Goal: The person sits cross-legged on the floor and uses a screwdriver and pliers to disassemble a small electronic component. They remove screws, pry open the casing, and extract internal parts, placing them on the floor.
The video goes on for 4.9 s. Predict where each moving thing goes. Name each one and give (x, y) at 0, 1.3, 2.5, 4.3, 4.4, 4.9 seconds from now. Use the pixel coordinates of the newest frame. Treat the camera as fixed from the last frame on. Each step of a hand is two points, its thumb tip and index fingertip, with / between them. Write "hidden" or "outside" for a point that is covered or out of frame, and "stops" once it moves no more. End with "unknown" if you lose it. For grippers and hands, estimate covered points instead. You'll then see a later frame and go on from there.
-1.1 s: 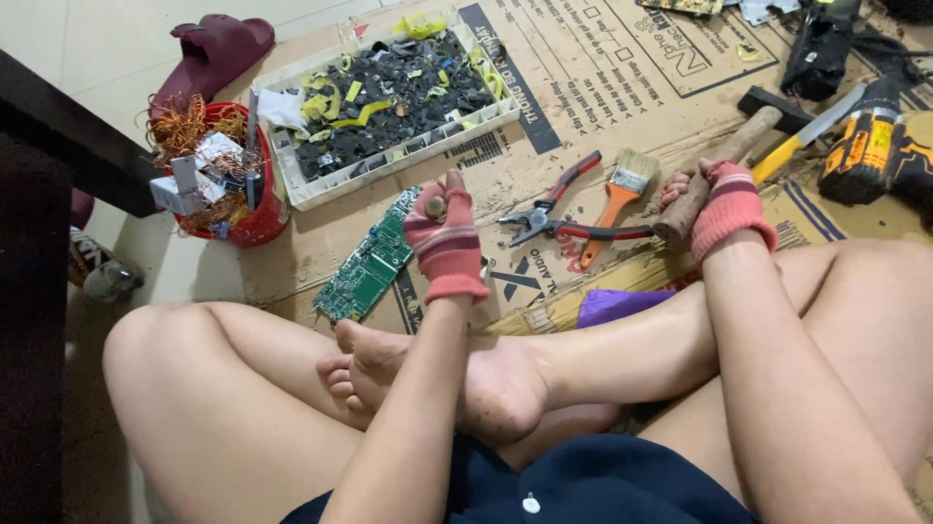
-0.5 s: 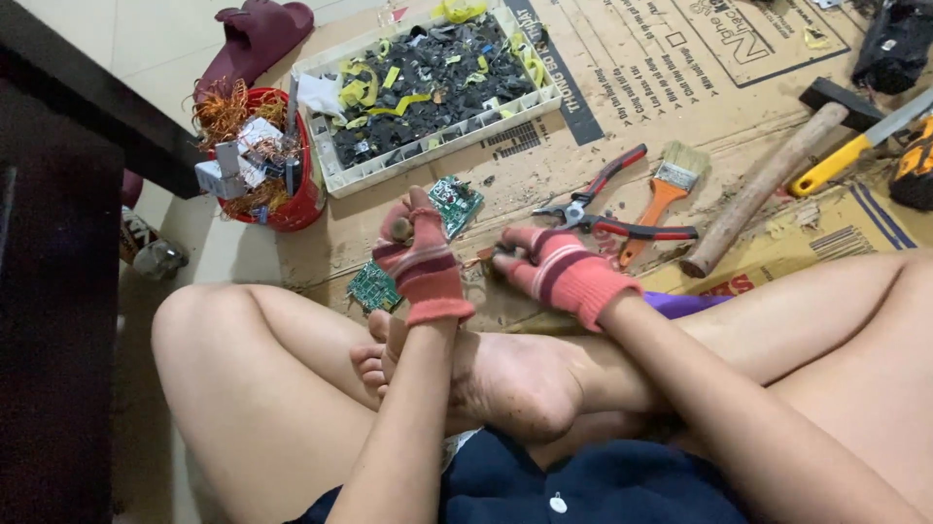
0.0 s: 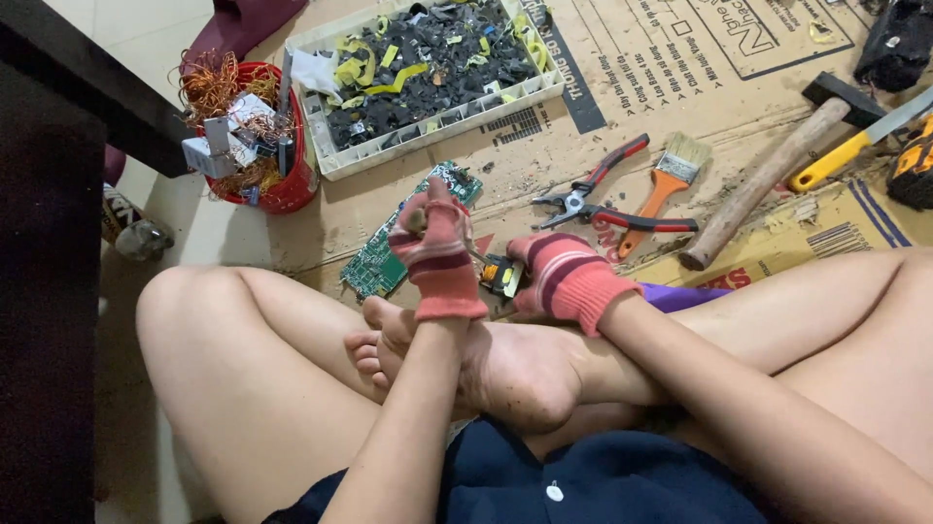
screwdriver: (418, 223) (444, 186) (472, 243) (505, 279) (506, 276) (479, 239)
small yellow and black transformer: (500, 275) (511, 239) stops
left hand: (397, 176)/(405, 198) (457, 142)/(455, 163) (483, 257)/(469, 244) (488, 264)/(509, 282) (492, 256)/(512, 270) (461, 232)/(491, 240)
right hand: (508, 304)/(502, 250) (524, 264)/(518, 225) (522, 261)/(519, 219) (510, 269)/(513, 229) stops

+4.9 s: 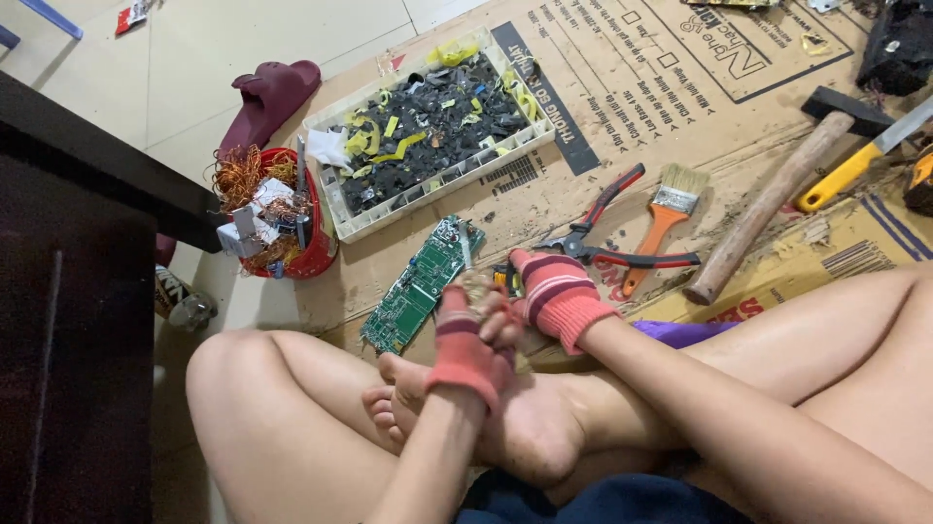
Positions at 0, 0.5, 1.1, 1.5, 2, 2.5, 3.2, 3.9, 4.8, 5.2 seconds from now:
screwdriver: (474, 282) (496, 311) (499, 308) (485, 296) (491, 308) (514, 314) (481, 311) (461, 289) (472, 295) (471, 301)
small yellow and black transformer: (506, 278) (508, 280) (508, 276) (512, 277) (509, 272) (503, 279) (467, 285) (474, 303) (483, 309) (483, 309)
left hand: (456, 276)/(484, 283) (502, 310)/(515, 331) (494, 298)/(509, 320) (487, 298)/(485, 304) (497, 313)/(515, 342) (492, 339)/(514, 325) (453, 317)/(478, 302) (471, 272)/(473, 283) (507, 279)/(498, 278) (513, 301)/(499, 291)
right hand: (514, 298)/(519, 263) (512, 300)/(515, 256) (515, 300)/(519, 265) (516, 306)/(517, 269) (514, 306)/(517, 266) (522, 298)/(522, 269) (500, 307)/(507, 263) (530, 292)/(543, 277) (566, 275)/(566, 269) (570, 166)/(570, 146)

